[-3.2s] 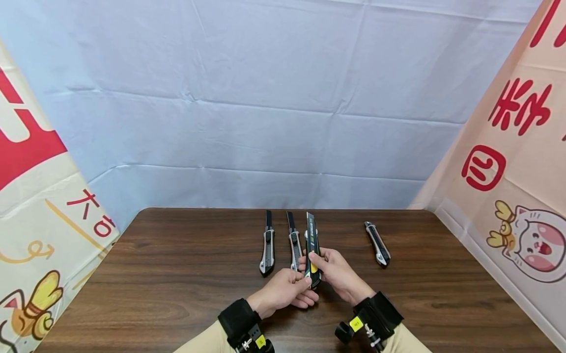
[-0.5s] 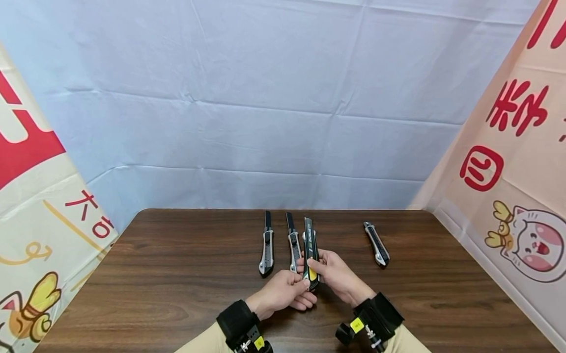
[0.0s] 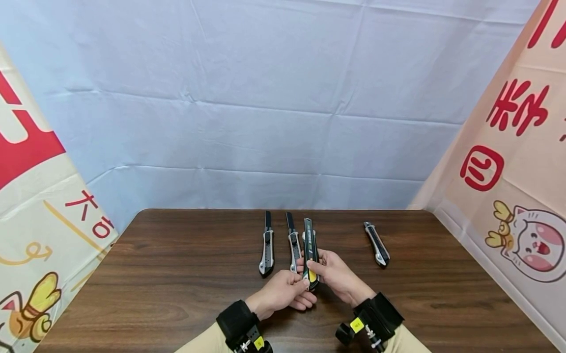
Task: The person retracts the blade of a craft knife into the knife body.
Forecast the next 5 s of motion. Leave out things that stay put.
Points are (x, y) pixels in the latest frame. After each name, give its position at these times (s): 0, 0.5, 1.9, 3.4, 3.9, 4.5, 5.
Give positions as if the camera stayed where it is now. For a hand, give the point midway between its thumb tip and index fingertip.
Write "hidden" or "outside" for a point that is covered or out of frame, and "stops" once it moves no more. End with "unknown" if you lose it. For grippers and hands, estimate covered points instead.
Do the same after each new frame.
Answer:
dark green craft knife with yellow slider: (310, 254) (311, 253) (316, 255) (355, 247) stops
left hand: (318, 286) (318, 286) (323, 282) (326, 284) (324, 284) (299, 264) (258, 252)
right hand: (311, 257) (311, 258) (320, 258) (364, 250) (366, 253) (348, 241) (310, 241)

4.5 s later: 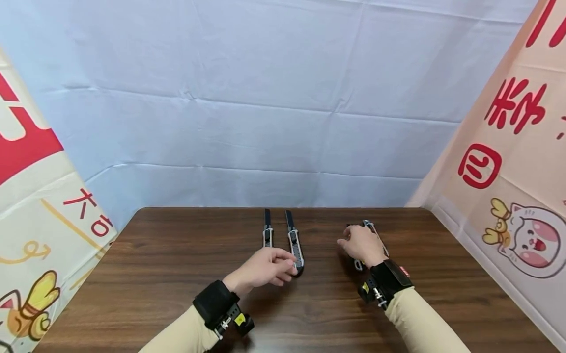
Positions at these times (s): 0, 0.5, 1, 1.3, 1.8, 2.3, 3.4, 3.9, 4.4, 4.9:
silver craft knife with black slider: (294, 246) (294, 246) (294, 246) (294, 246) (294, 246) (294, 250) (293, 254) stops
left hand: (299, 262) (258, 250) (253, 252) (254, 253) (255, 255) (261, 253) (300, 285) stops
right hand: (348, 238) (310, 239) (299, 242) (300, 242) (299, 249) (302, 248) (301, 249) (298, 243) stops

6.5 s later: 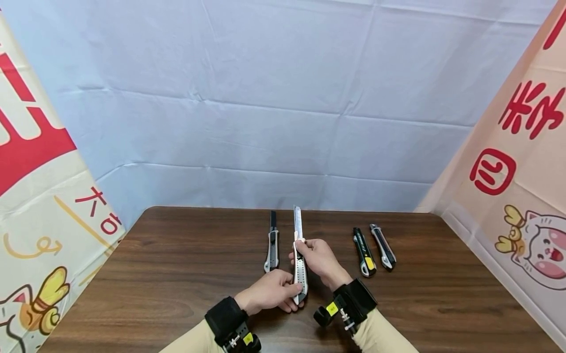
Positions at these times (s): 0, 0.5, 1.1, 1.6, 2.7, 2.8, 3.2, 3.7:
left hand: (309, 291) (309, 291) (309, 291) (308, 291) (310, 278) stops

